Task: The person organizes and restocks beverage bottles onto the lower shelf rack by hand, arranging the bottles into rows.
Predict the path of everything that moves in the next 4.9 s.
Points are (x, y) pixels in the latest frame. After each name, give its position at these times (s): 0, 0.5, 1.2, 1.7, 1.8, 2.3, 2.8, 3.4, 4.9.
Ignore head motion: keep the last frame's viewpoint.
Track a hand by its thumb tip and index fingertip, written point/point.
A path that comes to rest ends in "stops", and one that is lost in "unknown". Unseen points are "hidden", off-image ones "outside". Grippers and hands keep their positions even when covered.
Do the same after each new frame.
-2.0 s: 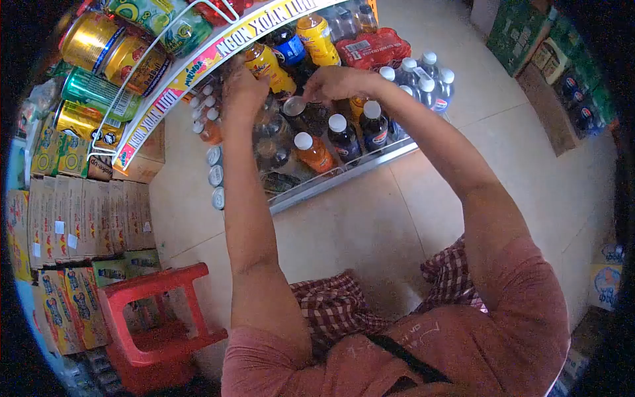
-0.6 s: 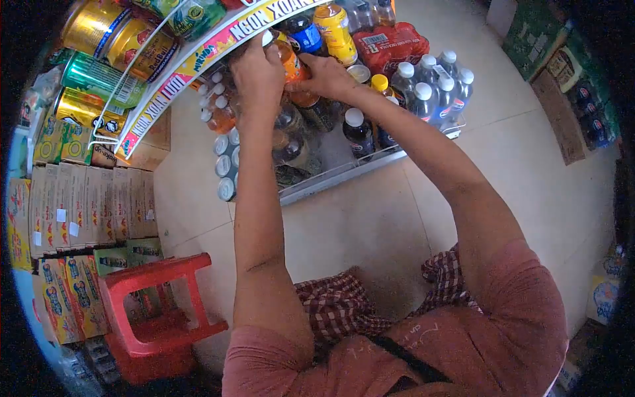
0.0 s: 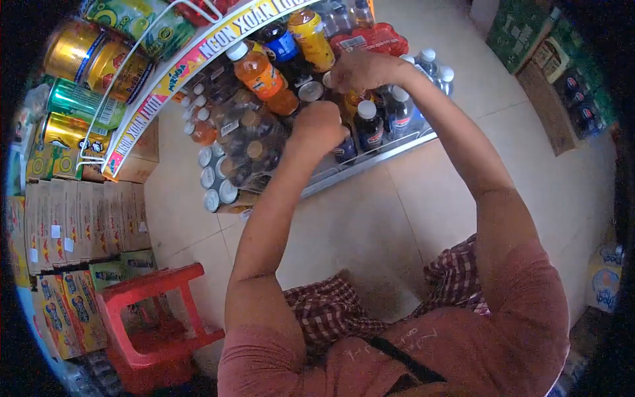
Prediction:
Pepsi bottle: (343, 147) (308, 72) (296, 57) (290, 61) stops
Pepsi bottle: (370, 127) (370, 127) (370, 127) (374, 131) (376, 131) (340, 56) (333, 52) (322, 47) (322, 47)
left hand: (346, 133)/(334, 120) (303, 61)/(292, 43) (282, 53)/(274, 18) (374, 119)/(363, 99) (382, 123)/(371, 102) (344, 49)/(335, 24) (329, 42)/(322, 12) (351, 82)/(344, 65) (234, 78)/(228, 81)
right hand: (343, 88)/(339, 82) (312, 93)/(307, 59) (290, 81)/(308, 49) (354, 50)/(351, 41) (367, 67)/(368, 64) (344, 96)/(332, 64) (333, 76)/(332, 45) (352, 64)/(345, 48) (323, 137)/(309, 120)

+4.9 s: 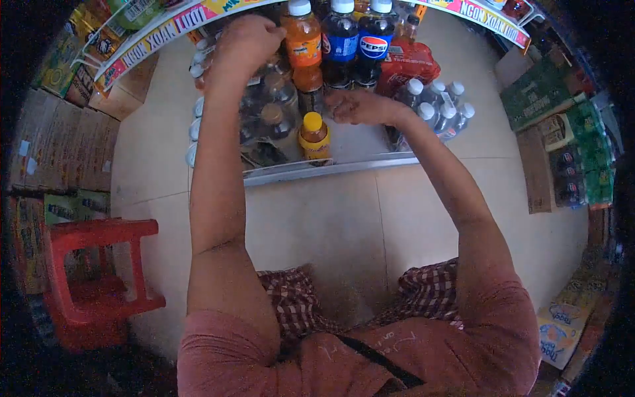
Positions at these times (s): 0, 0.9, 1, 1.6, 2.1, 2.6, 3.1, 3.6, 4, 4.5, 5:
orange Mirinda bottle: (305, 48) (313, 71) (315, 78) (313, 107) (323, 108) stops
Pepsi bottle: (340, 45) (340, 45) (340, 45) (340, 45) (347, 45) (361, 91) (349, 121) (353, 138) stops
Pepsi bottle: (374, 43) (374, 43) (374, 43) (374, 43) (374, 43) (374, 43) (374, 43) (374, 43) (371, 46) (362, 67) (348, 92)
left hand: (285, 32)/(272, 33) (310, 33)/(304, 20) (313, 46)/(308, 36) (317, 90)/(314, 86) (356, 15)/(335, 1) (379, 61)/(374, 42) (359, 103)/(354, 87) (355, 112)/(349, 105) (374, 23)/(354, 1) (380, 31)/(368, 15) (352, 88)/(356, 76)
right hand: (339, 126)/(328, 105) (326, 92)/(326, 72) (326, 93)/(327, 77) (326, 116)/(320, 108) (374, 72)/(359, 59) (371, 100)/(363, 70) (352, 129)/(346, 101) (362, 135)/(360, 123) (392, 65)/(395, 40) (385, 62)/(384, 36) (353, 90)/(352, 92)

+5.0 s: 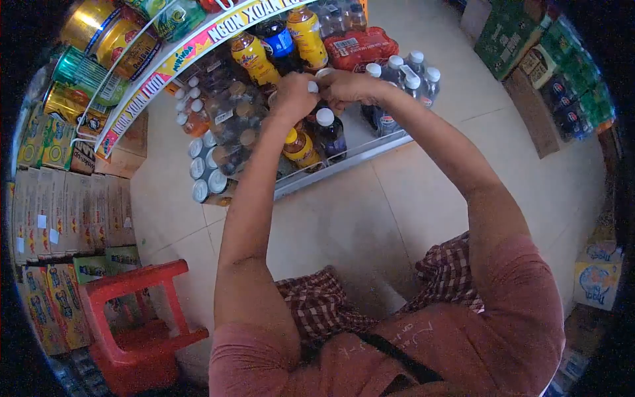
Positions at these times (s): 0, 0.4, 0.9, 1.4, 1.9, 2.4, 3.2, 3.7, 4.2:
yellow-capped tea bottle: (255, 61) (255, 61) (255, 61) (262, 58) (363, 89) (366, 110) (359, 129) stops
Pepsi bottle: (280, 44) (280, 44) (280, 44) (280, 44) (280, 44) (280, 44) (288, 41) (251, 46) (283, 52)
left hand: (314, 93)/(315, 80) (315, 103)/(314, 89) (266, 49)/(258, 52) (266, 57)/(239, 44) (372, 105)/(347, 69) (376, 114)/(354, 91) (288, 45)/(276, 34) (259, 43)/(234, 35) (279, 52)/(270, 36)
right hand: (314, 94)/(316, 96) (338, 116)/(327, 110) (347, 138)/(348, 129) (337, 66)/(325, 49) (358, 81)/(346, 56) (369, 93)/(359, 72) (352, 95)/(341, 81) (341, 114)/(338, 105) (346, 110)/(343, 102)

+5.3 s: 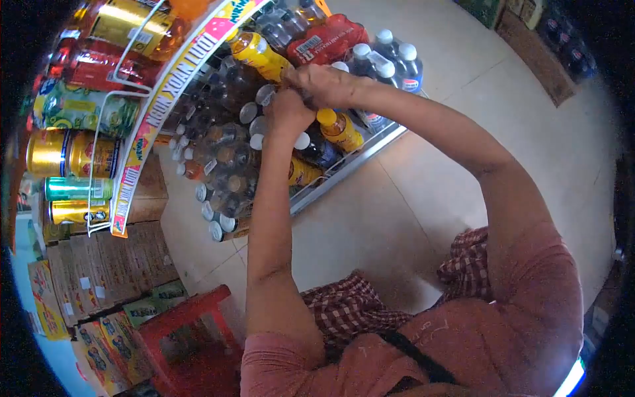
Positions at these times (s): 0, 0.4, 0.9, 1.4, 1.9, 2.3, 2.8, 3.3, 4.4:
Pepsi bottle: (291, 90) (311, 95) stops
left hand: (318, 105)/(303, 92) (317, 106)/(302, 100) (271, 122)/(265, 113) (315, 123)/(305, 109) (286, 125)/(283, 112) (289, 114)/(288, 103) (268, 124)/(264, 106) (258, 130)/(252, 125) (281, 170)/(272, 162)
right hand: (310, 98)/(288, 82) (313, 97)/(293, 79) (323, 123)/(310, 105) (337, 119)/(323, 115) (312, 145)/(299, 129) (316, 136)/(306, 121) (307, 143)/(290, 125) (291, 169)/(275, 154) (306, 162)/(293, 150)

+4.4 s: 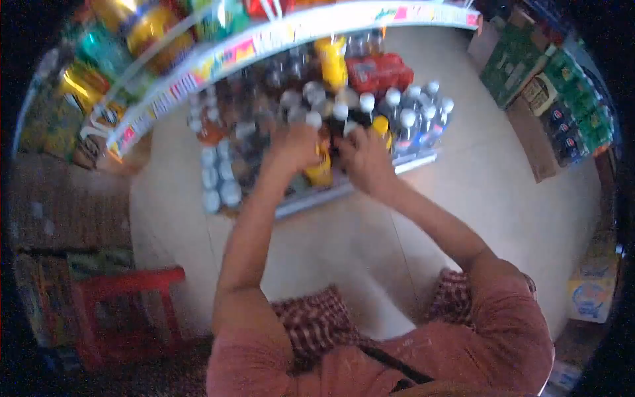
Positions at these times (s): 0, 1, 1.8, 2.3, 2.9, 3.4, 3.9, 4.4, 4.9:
orange Mirinda bottle: (317, 131) (325, 136) hidden hidden (302, 135) stops
yellow-capped tea bottle: (317, 165) (331, 164) stops
yellow-capped tea bottle: (382, 132) hidden hidden (374, 157) (374, 148) (366, 149) stops
left hand: (319, 158)/(309, 149) (320, 126)/(314, 114) (327, 121)/(331, 104) (339, 119)/(336, 105) (356, 108)/(354, 94) (358, 111)/(356, 106) (360, 111)/(356, 105) (364, 108)/(356, 96) (415, 135)/(414, 91)
right hand: (347, 159)/(341, 144) (351, 142)/(349, 124) (348, 153)/(343, 135) (362, 122)/(364, 119) (381, 135)/(373, 119) (375, 136)/(371, 118) (378, 114)/(367, 101) (404, 87)/(396, 74) (439, 92)/(436, 94)

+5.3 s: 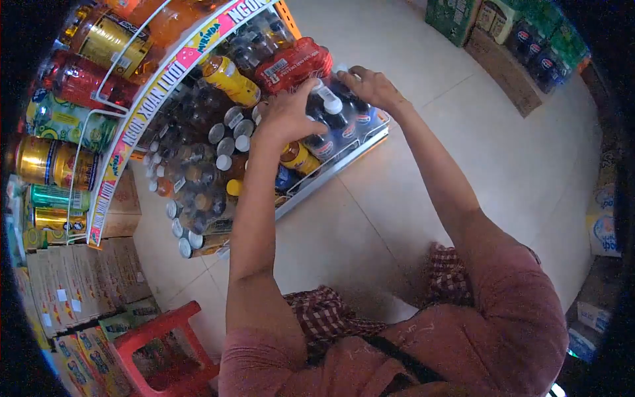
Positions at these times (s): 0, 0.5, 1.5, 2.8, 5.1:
yellow-capped tea bottle: (231, 81) (231, 81) (236, 82) (325, 149) (319, 184)
shrink-wrapped Pepsi six-pack: (337, 112) (334, 102) (325, 94) stops
golden energy drink bottle: hidden hidden hidden outside (346, 52)
left hand: (321, 131)/(315, 82) (313, 115)/(318, 71) (250, 82)/(225, 70) (319, 133)/(312, 109) (235, 44)/outside
right hand: (347, 85)/(335, 73) (341, 56)/(343, 56) (266, 86)/(250, 54) (316, 131)/(301, 106) outside

